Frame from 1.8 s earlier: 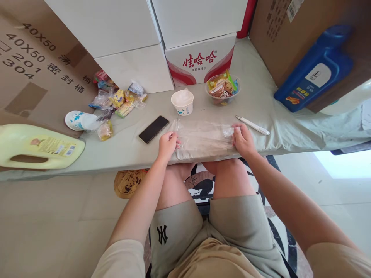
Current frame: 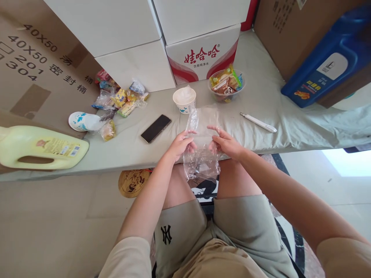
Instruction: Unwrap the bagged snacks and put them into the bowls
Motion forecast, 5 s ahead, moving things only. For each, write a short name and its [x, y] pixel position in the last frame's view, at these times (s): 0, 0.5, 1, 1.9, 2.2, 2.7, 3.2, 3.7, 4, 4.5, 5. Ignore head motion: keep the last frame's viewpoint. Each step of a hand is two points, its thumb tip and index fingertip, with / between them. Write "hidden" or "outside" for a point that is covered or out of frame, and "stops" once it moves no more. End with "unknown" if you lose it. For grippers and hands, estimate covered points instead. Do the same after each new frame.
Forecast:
clear plastic wrap: [201, 144] [205, 145] [206, 139] [203, 137] [204, 137] [203, 140] [205, 145] [203, 143] [200, 134] [179, 94] [179, 94]
left hand: [196, 139]/[198, 134] [193, 137]/[190, 141] [196, 136]/[193, 135] [194, 139]/[190, 131] [196, 138]/[192, 135] [191, 133]/[191, 135] [194, 140]/[196, 137] [206, 142]/[204, 141] [194, 132]/[194, 133] [188, 135]/[190, 141] [188, 136]/[189, 143]
right hand: [209, 137]/[204, 131] [212, 132]/[218, 137] [215, 133]/[219, 123] [215, 134]/[218, 130] [215, 136]/[220, 135] [217, 135]/[214, 139] [205, 150]/[207, 151] [202, 148]/[207, 151] [201, 138]/[204, 135] [179, 95]/[175, 92] [174, 95]/[181, 101]

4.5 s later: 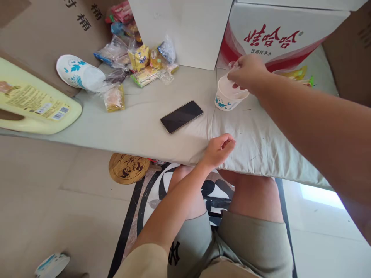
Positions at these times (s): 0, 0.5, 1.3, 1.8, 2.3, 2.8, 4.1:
green-ended biscuit packet: [147, 76] [147, 76] [147, 76] [147, 76] [159, 84] [196, 105] [236, 152]
clear plastic wrap: hidden hidden hidden hidden [159, 84] [196, 105] [236, 152]
left hand: [236, 141]/[233, 148] [237, 142]/[232, 150] [233, 136]/[227, 143] [150, 87]/[141, 76] [158, 96]/[150, 88] [189, 94]/[193, 98] [226, 153]/[229, 142]
right hand: [232, 82]/[231, 76] [219, 79]/[226, 90] [249, 145]/[252, 155] [247, 143]/[251, 155] [247, 143]/[247, 153] [248, 143]/[245, 151] [250, 140]/[245, 144]

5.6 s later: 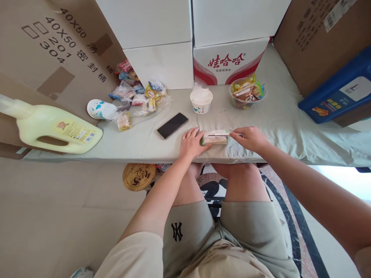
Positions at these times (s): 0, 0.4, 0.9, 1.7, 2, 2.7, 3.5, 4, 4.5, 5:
clear plastic wrap: [214, 139] [214, 139] [215, 137] [222, 136] [211, 137] [207, 137] [214, 140] stops
white utility knife: [228, 134] [228, 134] [261, 125] stops
left hand: [211, 145]/[205, 132] [212, 145]/[206, 133] [211, 145]/[205, 133] [210, 144]/[204, 133] [210, 144]/[204, 132] [197, 135]/[199, 133] [201, 138]/[199, 138] [190, 128]/[192, 128] [186, 127]/[183, 132] [198, 138]/[196, 136]
right hand: [232, 133]/[232, 138] [227, 133]/[229, 135] [267, 127]/[266, 124] [246, 130]/[240, 129] [217, 136]/[217, 135] [217, 136]/[214, 131] [239, 137]/[237, 139] [238, 137]/[238, 139] [241, 142]/[234, 140] [235, 139]/[233, 127]

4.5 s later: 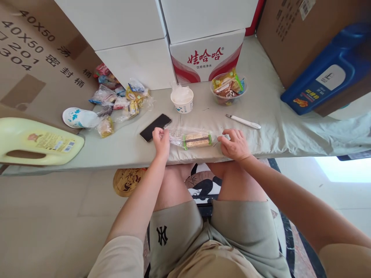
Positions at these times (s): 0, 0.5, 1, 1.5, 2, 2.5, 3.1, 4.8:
green-ended biscuit packet: [197, 141] [197, 140] [192, 138] [192, 134] [196, 135] [195, 135] [193, 138] [197, 137]
clear plastic wrap: [195, 138] [197, 139] [196, 138] [198, 133] [200, 132] [198, 139] [194, 141] [201, 140]
left hand: [167, 130]/[164, 135] [182, 140]/[180, 138] [175, 134]/[177, 134] [174, 128]/[175, 128] [181, 132]/[182, 132] [189, 159]/[190, 164] [189, 148]/[186, 136] [188, 147]/[186, 136]
right hand: [223, 141]/[217, 139] [218, 138]/[215, 126] [222, 133]/[221, 137] [224, 132]/[222, 135] [227, 132]/[224, 125] [225, 134]/[223, 125] [206, 137]/[195, 128] [223, 120]/[221, 123]

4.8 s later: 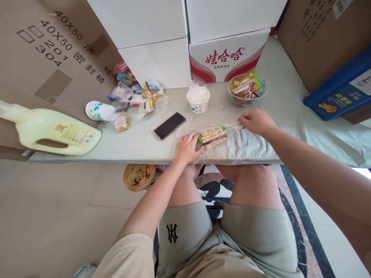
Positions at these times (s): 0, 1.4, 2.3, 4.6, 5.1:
green-ended biscuit packet: [212, 137] [212, 137] [210, 140] [255, 78] [255, 78]
left hand: [202, 146]/[200, 135] [202, 146]/[200, 136] [195, 143]/[197, 133] [198, 144]/[199, 138] [196, 141]/[198, 138]
right hand: [241, 121]/[238, 124] [231, 130]/[227, 128] [213, 145]/[211, 137] [281, 55]/[269, 60] [233, 150]/[227, 140]

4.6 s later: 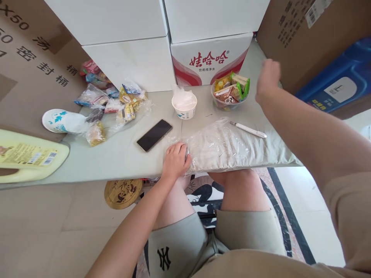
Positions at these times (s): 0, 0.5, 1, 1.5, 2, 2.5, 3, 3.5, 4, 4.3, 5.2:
clear plastic wrap: [210, 145] [207, 147] [202, 150] [219, 154] [215, 152] [212, 153] [213, 165] [207, 196] [209, 172] [230, 191] [219, 177]
left hand: [188, 154]/[188, 147] [185, 152]/[188, 147] [186, 172]/[193, 166] [182, 149]/[183, 150] [179, 147]/[180, 150] [179, 148]/[179, 157] [185, 157]/[186, 155] [188, 185]/[197, 162] [213, 184]/[213, 176] [210, 199]/[206, 196] [205, 188]/[214, 182]
right hand: [265, 62]/[254, 66] [224, 159]/[218, 148] [225, 168]/[218, 150] [255, 148]/[254, 147] [249, 135]/[249, 136] [240, 150]/[244, 134] [232, 172]/[227, 149] [222, 192]/[224, 189] [224, 179]/[217, 174] [241, 187]/[229, 180] [226, 183]/[221, 166]

